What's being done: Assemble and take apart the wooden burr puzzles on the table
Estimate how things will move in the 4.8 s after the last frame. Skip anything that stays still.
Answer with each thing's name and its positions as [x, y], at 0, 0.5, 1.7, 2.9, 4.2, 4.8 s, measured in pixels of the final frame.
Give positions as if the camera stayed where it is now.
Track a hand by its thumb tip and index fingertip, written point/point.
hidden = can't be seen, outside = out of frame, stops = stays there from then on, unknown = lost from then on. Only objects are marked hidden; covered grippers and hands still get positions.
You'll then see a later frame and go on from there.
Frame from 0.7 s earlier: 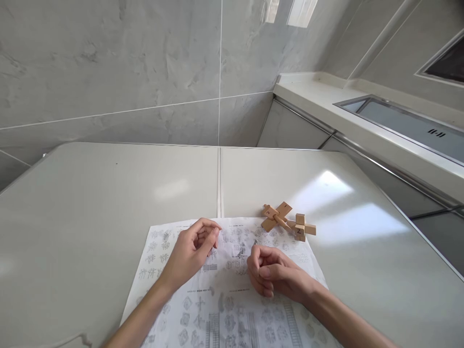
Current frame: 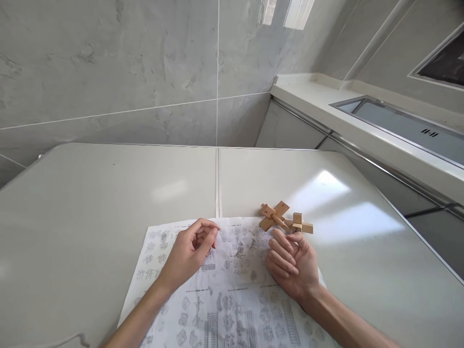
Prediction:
light wooden burr puzzle: [298, 224] [300, 223] [305, 249] [243, 265] [243, 262] [240, 259]
left hand: [220, 229]/[219, 237] [220, 230]/[219, 237] [221, 232]/[220, 237] [256, 303]/[249, 247] [261, 296]/[250, 240] [261, 289]/[253, 238]
right hand: [286, 234]/[294, 254] [304, 216]/[298, 244] [285, 253]/[284, 278] [256, 274]/[246, 276] [244, 270]/[247, 273] [245, 280]/[247, 245]

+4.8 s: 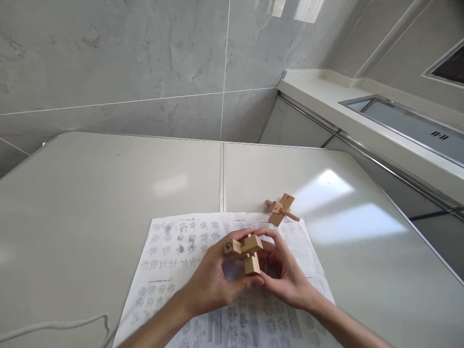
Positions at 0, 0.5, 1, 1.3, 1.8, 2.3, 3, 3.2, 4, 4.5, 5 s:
light wooden burr puzzle: [246, 251] [246, 245] [233, 235] [235, 242] [239, 248] [244, 257] [245, 265] [246, 265] [243, 255] stops
left hand: [266, 282]/[258, 232] [245, 247]/[256, 231] [225, 229]/[242, 229] [230, 228]/[245, 234] [231, 231]/[249, 243] [248, 251]/[253, 254] [248, 254]/[252, 261] [250, 252]/[254, 252] [236, 233]/[233, 236] [235, 240]/[230, 245] [234, 239]/[231, 244]
right hand: [249, 273]/[251, 239] [251, 270]/[242, 229] [245, 272]/[247, 235] [244, 266]/[243, 238] [249, 264]/[249, 249] [257, 271]/[260, 270] [256, 283]/[259, 282] [254, 283]/[257, 281] [269, 241]/[269, 253] [256, 247]/[256, 248] [253, 247]/[251, 247]

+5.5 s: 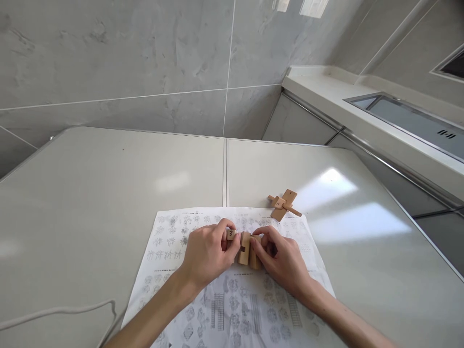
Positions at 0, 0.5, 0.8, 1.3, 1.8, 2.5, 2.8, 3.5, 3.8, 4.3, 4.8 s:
light wooden burr puzzle: [245, 248] [245, 249] [245, 250] [244, 252] [236, 241] [167, 215] [166, 213] stops
reddish-brown wooden cross puzzle: [283, 205] [283, 205] [283, 205] [283, 205] [283, 205] [283, 205] [283, 205] [283, 205] [282, 204] [269, 219] [256, 234]
left hand: [237, 233]/[234, 237] [241, 235]/[235, 229] [262, 279]/[256, 230] [254, 277]/[258, 234] [250, 261]/[247, 226] [184, 222]/[169, 202] [183, 220]/[169, 200] [219, 226]/[221, 219] [238, 227]/[241, 224] [272, 240]/[254, 190] [276, 275]/[272, 216]
right hand: [254, 239]/[255, 240] [253, 238]/[255, 239] [253, 237]/[254, 239] [254, 238]/[252, 237] [257, 236]/[256, 235] [257, 238]/[255, 239] [258, 238]/[255, 238] [301, 204]/[284, 228] [298, 202]/[294, 223] [282, 227]/[293, 257] [270, 228]/[260, 250]

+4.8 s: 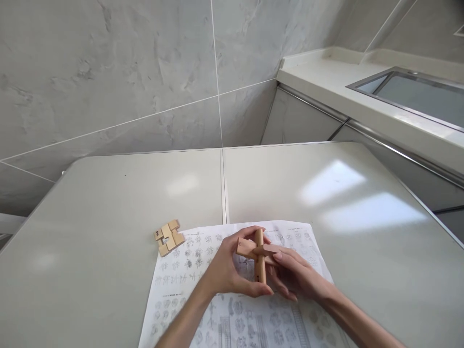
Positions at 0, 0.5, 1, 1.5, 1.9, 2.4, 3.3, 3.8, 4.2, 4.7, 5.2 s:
reddish-brown wooden cross puzzle: [259, 253] [262, 258] [257, 250] [257, 251] [259, 253] [265, 260] [262, 253] [263, 254] [260, 251] [260, 248] [256, 242]
left hand: [276, 310]/[271, 239] [276, 309]/[262, 228] [275, 291]/[257, 222] [270, 285]/[260, 226] [274, 278]/[257, 224] [271, 268]/[268, 235] [280, 303]/[257, 227] [275, 293]/[264, 230] [268, 279]/[259, 224] [265, 261]/[257, 224] [261, 255]/[253, 221]
right hand: [270, 251]/[263, 273] [270, 260]/[270, 275] [266, 256]/[268, 270] [264, 256]/[272, 271] [281, 250]/[257, 235] [274, 256]/[253, 250] [274, 258]/[256, 238] [275, 254]/[268, 248] [274, 252]/[268, 250] [270, 275]/[266, 222] [277, 258]/[274, 219]

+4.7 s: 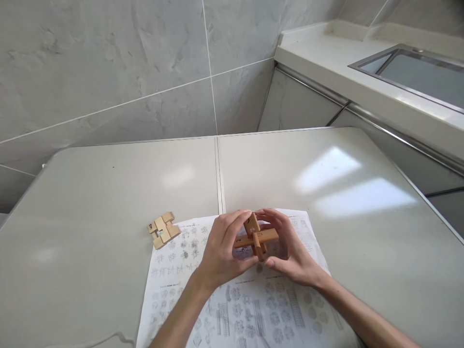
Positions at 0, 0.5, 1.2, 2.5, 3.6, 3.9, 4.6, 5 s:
reddish-brown wooden cross puzzle: [256, 237] [252, 231] [235, 250] [242, 265] [247, 249] [246, 250] [236, 250] [190, 273]
left hand: [260, 250]/[253, 213] [257, 244]/[248, 211] [243, 269]/[228, 243] [232, 259]/[242, 249] [236, 241]/[222, 260] [253, 257]/[238, 235] [253, 270]/[238, 225] [204, 289]/[184, 250]
right hand: [266, 264]/[262, 212] [273, 247]/[270, 208] [251, 268]/[240, 229] [261, 262]/[256, 262] [259, 233]/[254, 234] [259, 232]/[255, 234] [262, 232]/[260, 231] [263, 233]/[259, 233]

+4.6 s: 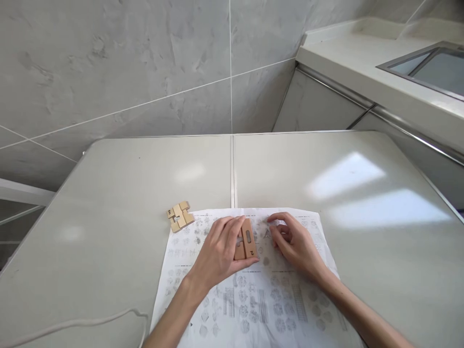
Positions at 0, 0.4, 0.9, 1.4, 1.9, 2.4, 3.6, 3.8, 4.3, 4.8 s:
reddish-brown wooden cross puzzle: [244, 241] [201, 256] [186, 251] [183, 254] stops
left hand: [259, 260]/[249, 216] [213, 271]/[198, 234] [179, 253]/[164, 235] [154, 240]/[152, 245] [155, 239]/[154, 243] stops
right hand: [271, 226]/[268, 225] [271, 227]/[267, 227] [271, 229]/[267, 230] [269, 231]/[266, 233] [267, 232]/[263, 234] [268, 233]/[264, 234] [267, 233]/[264, 234] [275, 241]/[268, 241] [323, 277]/[323, 281] [341, 277]/[365, 298]

